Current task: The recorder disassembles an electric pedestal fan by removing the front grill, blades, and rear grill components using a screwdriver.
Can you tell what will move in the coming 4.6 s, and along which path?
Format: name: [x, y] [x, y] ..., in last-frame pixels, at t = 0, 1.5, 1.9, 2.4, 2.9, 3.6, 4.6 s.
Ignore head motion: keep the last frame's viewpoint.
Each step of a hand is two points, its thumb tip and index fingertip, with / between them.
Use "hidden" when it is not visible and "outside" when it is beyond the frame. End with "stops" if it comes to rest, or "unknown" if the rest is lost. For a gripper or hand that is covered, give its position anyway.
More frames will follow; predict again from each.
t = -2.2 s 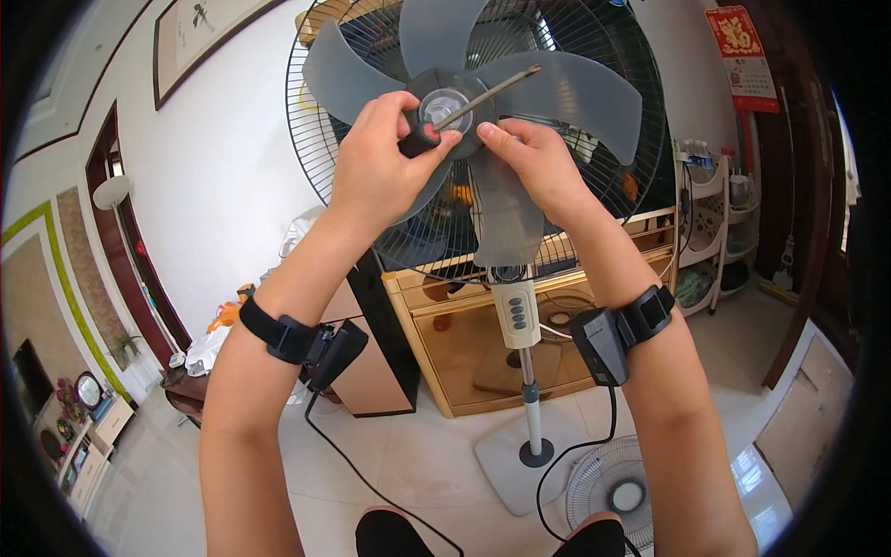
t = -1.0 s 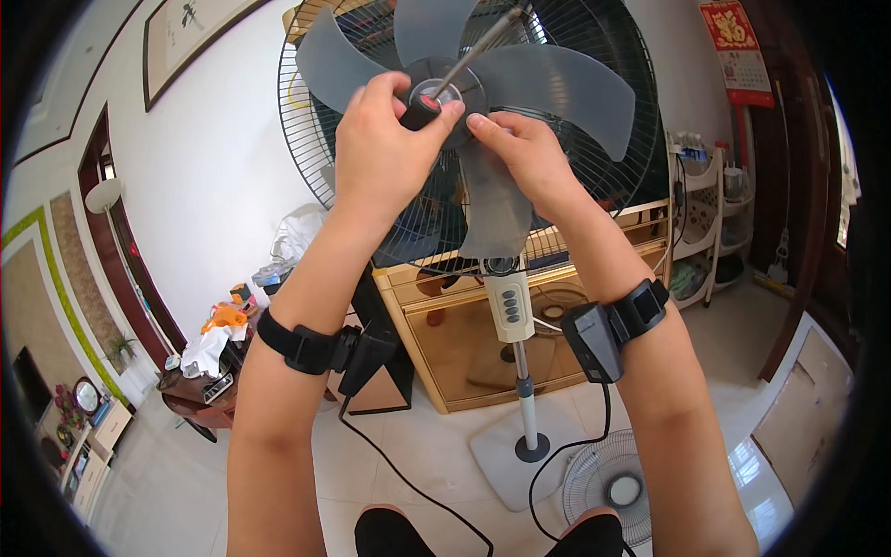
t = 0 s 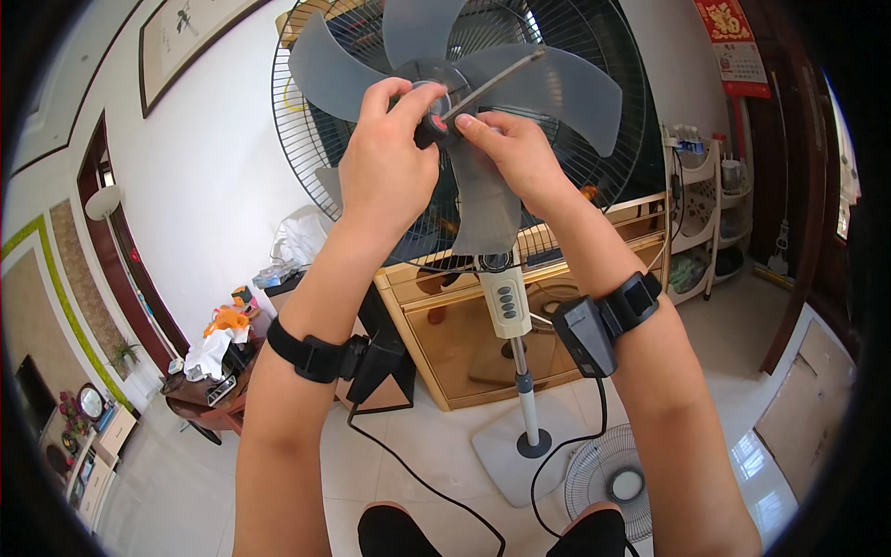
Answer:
screwdriver with black and red handle: [462, 106] [453, 91] [451, 86] [455, 98] [457, 109] [412, 90] [466, 113]
left hand: [447, 122]/[420, 95] [428, 128]/[421, 92] [432, 118]/[419, 90] [444, 125]/[423, 95] [446, 128]/[428, 90] [407, 134]/[390, 101] [460, 128]/[438, 99]

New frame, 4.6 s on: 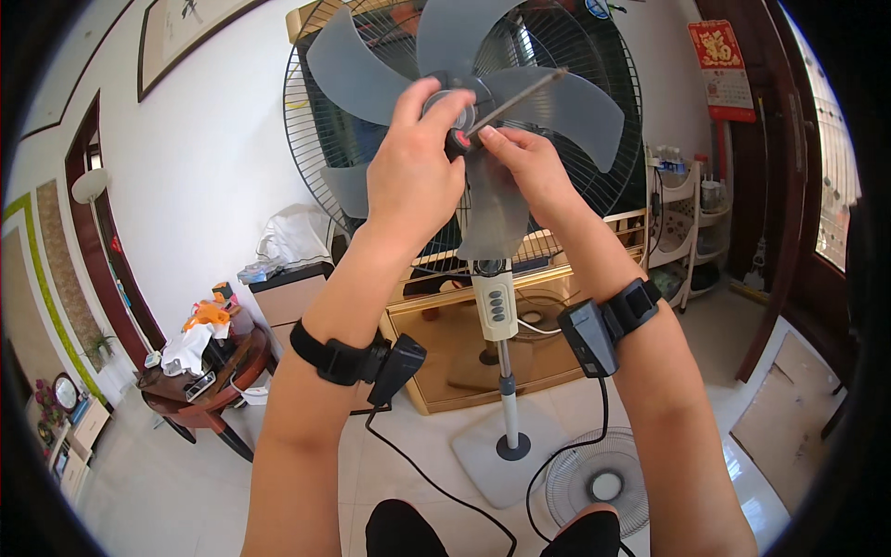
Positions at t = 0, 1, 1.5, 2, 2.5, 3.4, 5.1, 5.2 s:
screwdriver with black and red handle: [483, 123] [414, 113] [392, 193] [478, 222] [431, 196] [428, 95] [413, 118] [423, 136]
translucent plastic blade cap: [448, 111] [432, 100] [432, 197] [495, 226] [507, 246] hidden [559, 239] [562, 250]
white plastic ring nut: hidden hidden [562, 210] [520, 214] [488, 200] [443, 120] [559, 208] [559, 223]
left hand: [476, 136]/[459, 108] [431, 119]/[426, 87] [441, 212]/[431, 185] [499, 241]/[486, 198] [477, 211]/[475, 201] [434, 116]/[423, 107] [428, 133]/[419, 116] [445, 162]/[436, 150]
right hand: [485, 129]/[478, 150] [487, 130]/[482, 152] [560, 207]/[549, 202] [518, 197]/[493, 188] [510, 210]/[487, 212] [523, 182]/[522, 171] [556, 211]/[549, 192] [565, 219]/[552, 203]

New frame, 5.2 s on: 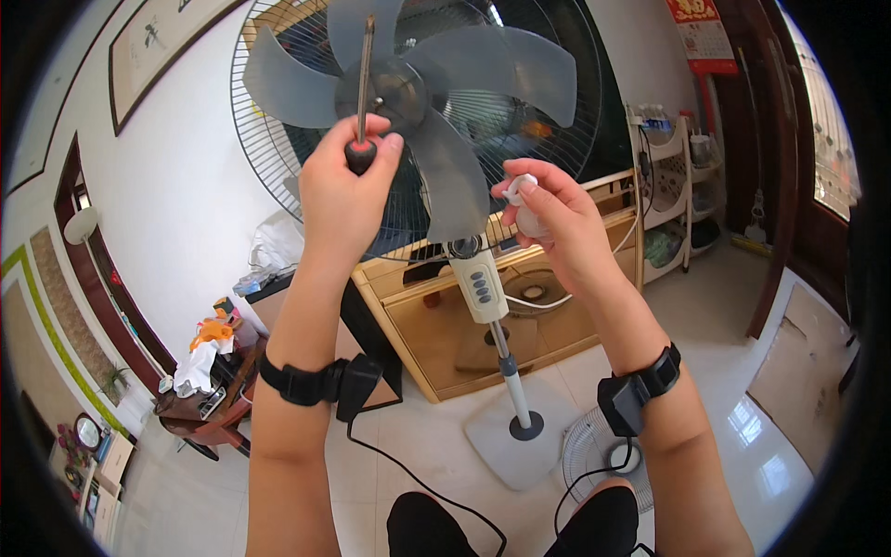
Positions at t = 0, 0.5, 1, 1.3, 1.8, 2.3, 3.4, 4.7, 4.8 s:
screwdriver with black and red handle: [362, 123] [515, 409] [529, 493] [529, 497] [564, 478] stops
translucent plastic blade cap: [529, 217] [580, 313] [542, 380] [537, 377] [523, 325] [513, 317] hidden hidden hidden
white plastic ring nut: [522, 189] [573, 296] [536, 363] [530, 361] [510, 322] [495, 315] [400, 170] [448, 118] [461, 109]
left hand: [392, 145]/[383, 134] [528, 444]/[524, 440] [540, 514]/[539, 511] [536, 521]/[535, 519] [530, 484]/[531, 480] [469, 396]/[480, 394] [373, 202]/[376, 159] [388, 186]/[381, 186] [406, 201]/[397, 206]
right hand: [527, 184]/[513, 169] [585, 284]/[571, 285] [547, 349]/[529, 360] [542, 350]/[520, 354] [508, 341]/[515, 309] [489, 336]/[489, 302] [409, 180]/[406, 168] [454, 109]/[465, 118] [472, 99]/[479, 109]

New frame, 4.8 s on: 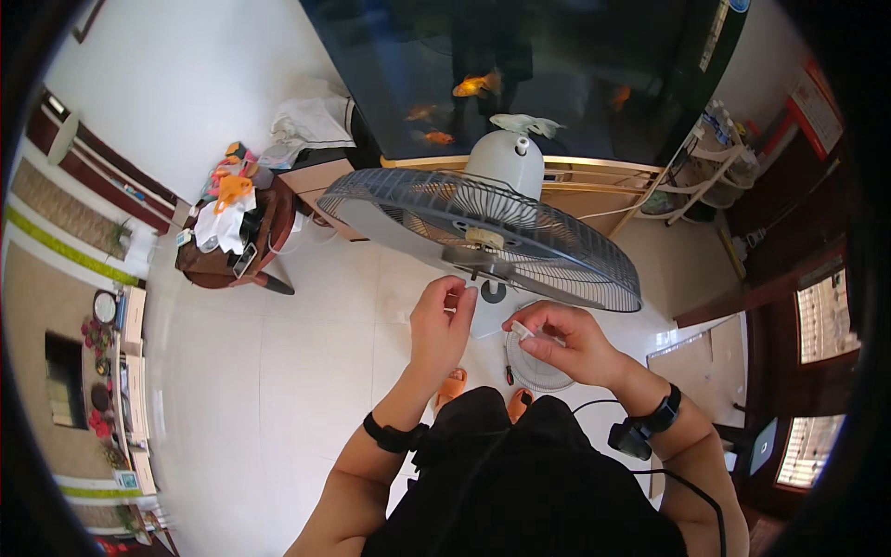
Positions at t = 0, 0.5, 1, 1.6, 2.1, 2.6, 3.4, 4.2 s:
white plastic ring nut: [521, 330] [598, 315] [584, 357] [462, 177] [475, 143] [495, 129] [534, 156] [434, 198]
gray five-blade fan propeller: [475, 260] [481, 264] [488, 257] [488, 250] [475, 287] [409, 308] [301, 278] [214, 229]
left hand: [471, 293]/[463, 286] [482, 282]/[429, 253] [503, 273]/[441, 239] [509, 266]/[452, 238] [495, 300]/[435, 272] [422, 316]/[379, 281] [277, 280]/[297, 252] [188, 205]/[221, 171]
right hand: [525, 347]/[528, 338] [601, 335]/[599, 326] [592, 365]/[594, 354] [476, 187]/[466, 171] [490, 149]/[474, 139] [497, 145]/[503, 128] [518, 193]/[544, 166] [435, 234]/[446, 181]

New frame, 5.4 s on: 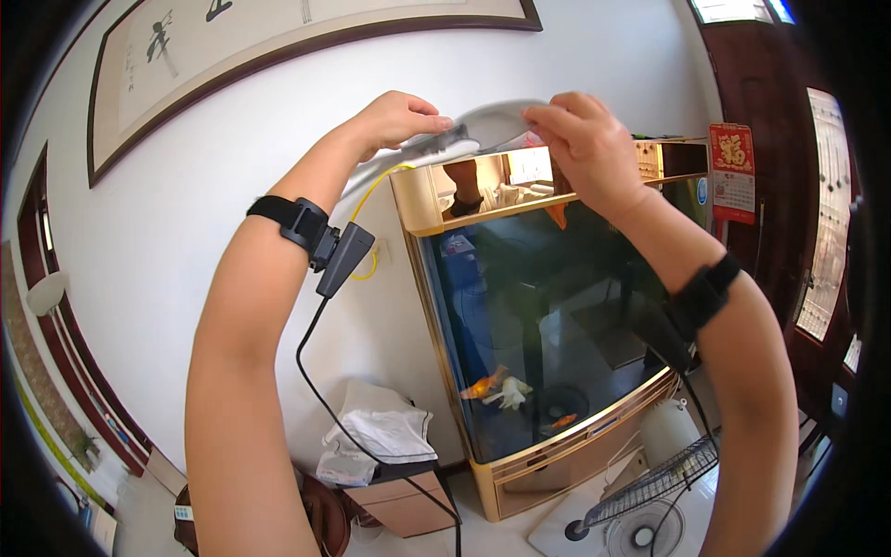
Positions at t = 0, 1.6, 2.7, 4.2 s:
translucent plastic blade cap: hidden [717, 498] [680, 500] hidden
white plastic ring nut: hidden [709, 486] [670, 481] [664, 473]
gray five-blade fan propeller: [448, 141] [500, 181] stops
left hand: [451, 122]/[441, 125] [700, 498]/[709, 483] [660, 497]/[657, 493] [659, 480]/[654, 480]
right hand: [536, 132]/[531, 122] [716, 477]/[709, 483] [680, 479]/[677, 482] [673, 475]/[672, 475]

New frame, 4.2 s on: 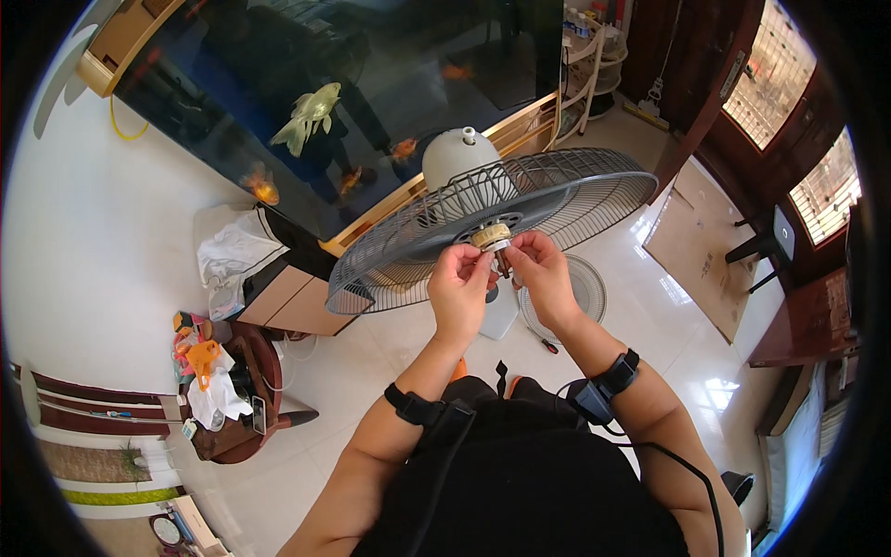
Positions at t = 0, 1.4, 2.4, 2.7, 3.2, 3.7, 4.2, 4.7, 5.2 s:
white plastic ring nut: [494, 245] [487, 244] [483, 244] [485, 245] [492, 267] [494, 280] [486, 245] [488, 238] [489, 236]
left hand: [487, 255]/[479, 254] [477, 261]/[469, 246] [475, 252]/[473, 256] [479, 255]/[477, 256] [471, 256]/[480, 272] [483, 284]/[480, 280] [476, 254]/[474, 249] [478, 249]/[475, 245] [479, 246]/[478, 241]
right hand: [509, 248]/[511, 247] [501, 245]/[503, 251] [497, 250]/[498, 252] [500, 247]/[502, 250] [507, 273]/[509, 265] [506, 291]/[507, 280] [502, 251]/[502, 243] [502, 245]/[504, 239] [503, 239]/[504, 233]

